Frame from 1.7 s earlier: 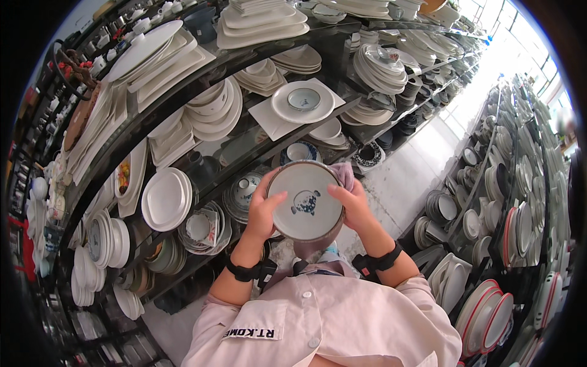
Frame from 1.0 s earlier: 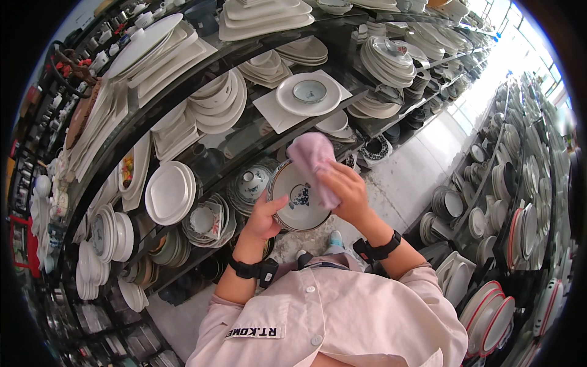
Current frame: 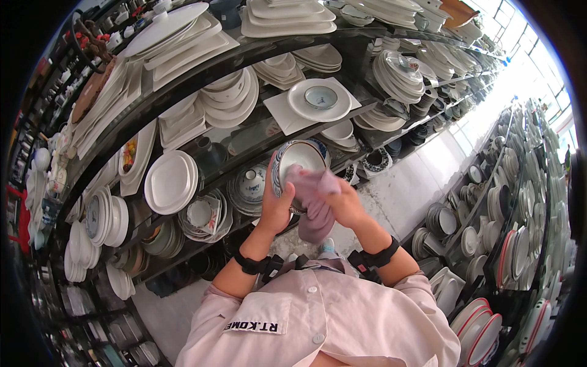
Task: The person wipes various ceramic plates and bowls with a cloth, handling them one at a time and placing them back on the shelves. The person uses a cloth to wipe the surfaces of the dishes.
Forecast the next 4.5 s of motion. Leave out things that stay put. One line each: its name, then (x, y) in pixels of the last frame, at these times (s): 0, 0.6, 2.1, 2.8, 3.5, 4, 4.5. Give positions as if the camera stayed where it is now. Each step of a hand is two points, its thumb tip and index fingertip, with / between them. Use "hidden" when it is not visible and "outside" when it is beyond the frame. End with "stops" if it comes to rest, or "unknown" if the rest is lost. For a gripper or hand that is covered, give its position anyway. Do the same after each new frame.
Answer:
pink-purple cloth: (315, 200) (297, 198) (302, 190) (306, 200) (349, 176) (363, 115) (347, 107)
blue-patterned bowl with brown rim: (298, 172) (289, 179) (294, 184) (296, 183) (319, 141) (337, 99) (323, 91)
left hand: (289, 183)/(281, 158) (270, 193)/(273, 158) (298, 192)/(290, 162) (295, 192)/(294, 159) (296, 149)/(309, 135) (314, 108)/(309, 111) (302, 102)/(294, 102)
right hand: (317, 195)/(305, 178) (303, 221)/(276, 187) (304, 207)/(297, 179) (321, 207)/(308, 192) (349, 151)/(347, 142) (355, 107)/(352, 101) (337, 95)/(336, 93)

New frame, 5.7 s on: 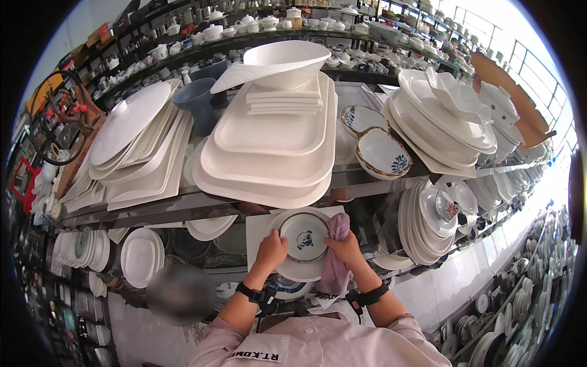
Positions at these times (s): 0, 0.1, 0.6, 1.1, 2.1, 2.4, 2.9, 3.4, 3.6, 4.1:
pink-purple cloth: (336, 257) (337, 256) (340, 256) (343, 252) (353, 256) (342, 252) (237, 267) (163, 275) (163, 274) (170, 274)
left hand: (284, 237)/(278, 236) (285, 238)/(278, 236) (287, 241)/(278, 240) (284, 238)/(279, 242) (286, 241)/(281, 243) (272, 242)/(264, 239) (183, 263)/(184, 266) (135, 269)/(132, 266) (138, 268)/(135, 264) (140, 265)/(139, 264)
right hand: (327, 241)/(333, 230) (328, 242)/(333, 232) (330, 240)/(337, 231) (337, 244)/(341, 232) (351, 250)/(353, 242) (336, 252)/(338, 241) (231, 268)/(233, 253) (159, 273)/(163, 268) (156, 272)/(163, 267) (163, 269)/(168, 263)

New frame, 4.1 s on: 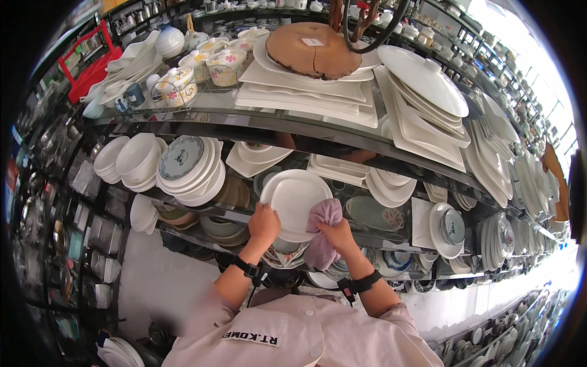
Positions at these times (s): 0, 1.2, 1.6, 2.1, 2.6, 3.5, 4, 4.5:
pink-purple cloth: (323, 231) (371, 256) (420, 280) (475, 308) (465, 306) (452, 294) (433, 315) (445, 303)
white rounded-square bowl: (298, 205) (360, 242) (402, 266) (443, 300) (461, 309) (438, 304) (443, 284) (451, 298)
left hand: (275, 212)/(269, 210) (337, 245)/(334, 231) (383, 275)/(396, 255) (425, 314)/(437, 289) (450, 319)/(458, 296) (428, 312)/(438, 289) (434, 290)/(438, 276) (444, 299)/(447, 284)
right hand: (318, 224)/(321, 218) (365, 264)/(376, 247) (413, 287)/(424, 265) (474, 306)/(481, 296) (453, 320)/(466, 303) (447, 306)/(454, 291) (436, 317)/(440, 301) (434, 320)/(443, 305)

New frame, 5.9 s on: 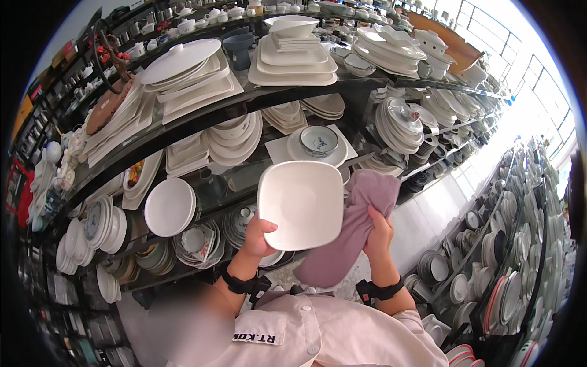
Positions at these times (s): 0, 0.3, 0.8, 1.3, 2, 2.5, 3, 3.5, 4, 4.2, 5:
pink-purple cloth: (356, 222) (354, 206) (358, 217) (387, 208) (411, 174) (403, 176) (384, 257) (383, 235) (377, 197) (373, 237) (362, 213)
white rounded-square bowl: (301, 206) (302, 236) (297, 220) (348, 194) (397, 193) (386, 204) (378, 215) (344, 213) (356, 230) (343, 229) (335, 182)
left hand: (272, 227)/(291, 197) (264, 242)/(294, 219) (260, 222)/(282, 198) (323, 203)/(314, 181) (369, 212)/(354, 186) (351, 203)/(345, 195) (346, 204)/(334, 204) (313, 205)/(303, 203) (325, 215)/(317, 212) (314, 214)/(306, 211) (312, 200)/(307, 196)
right hand: (367, 210)/(364, 194) (342, 234)/(336, 203) (336, 227)/(342, 206) (381, 211)/(372, 194) (404, 180)/(394, 168) (413, 187)/(381, 180) (386, 183)/(357, 190) (393, 192)/(359, 200) (372, 218)/(353, 206) (356, 221)/(347, 209) (359, 188)/(354, 179)

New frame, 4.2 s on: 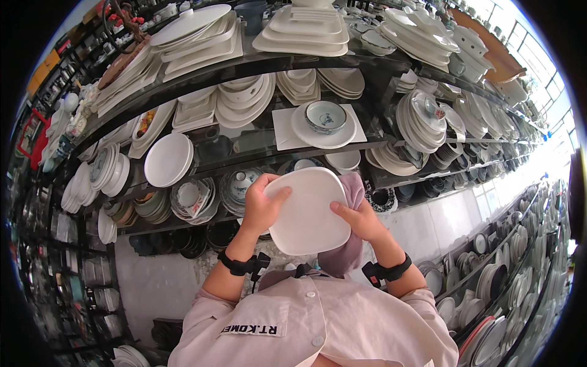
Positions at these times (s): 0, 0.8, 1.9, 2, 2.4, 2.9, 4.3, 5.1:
pink-purple cloth: (348, 229) (349, 201) (359, 133) (358, 133) (357, 133) (361, 133) (355, 117) (205, 166)
white rounded-square bowl: (307, 211) (321, 162) (324, 118) (323, 118) (321, 119) (321, 118) (324, 111) (324, 111)
left hand: (289, 189)/(283, 184) (295, 174)/(293, 169) (303, 123)/(301, 121) (303, 124)/(300, 123) (302, 126)/(298, 125) (303, 125)/(296, 126) (281, 131)/(277, 133) (158, 180)/(150, 181)
right hand: (331, 206)/(329, 192) (351, 173)/(349, 162) (349, 125)/(349, 121) (349, 124)/(347, 121) (347, 124)/(345, 121) (350, 120)/(348, 120) (350, 118)/(348, 115) (199, 165)/(204, 159)

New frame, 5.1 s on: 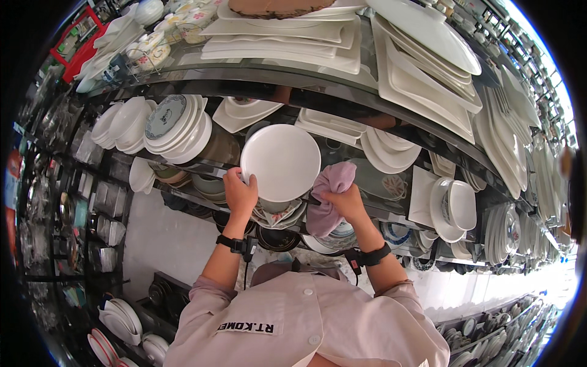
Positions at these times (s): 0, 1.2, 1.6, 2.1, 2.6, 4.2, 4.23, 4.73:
pink-purple cloth: (329, 195) (318, 189) (322, 191) (351, 211) (415, 225) (444, 275) (452, 274) (458, 291)
large round white bowl: (281, 163) (280, 164) (281, 160) (317, 180) (356, 222) (426, 280) (425, 281) (431, 275)
left hand: (252, 175)/(240, 170) (259, 178)/(244, 177) (258, 176)/(249, 167) (290, 214)/(303, 184) (321, 245)/(345, 217) (386, 294)/(404, 264) (384, 294)/(403, 263) (402, 257)/(399, 242)
right hand: (324, 193)/(328, 183) (310, 181)/(313, 172) (317, 183)/(319, 170) (346, 208)/(350, 190) (403, 218)/(416, 210) (438, 282)/(453, 263) (443, 279)/(455, 263) (447, 291)/(450, 268)

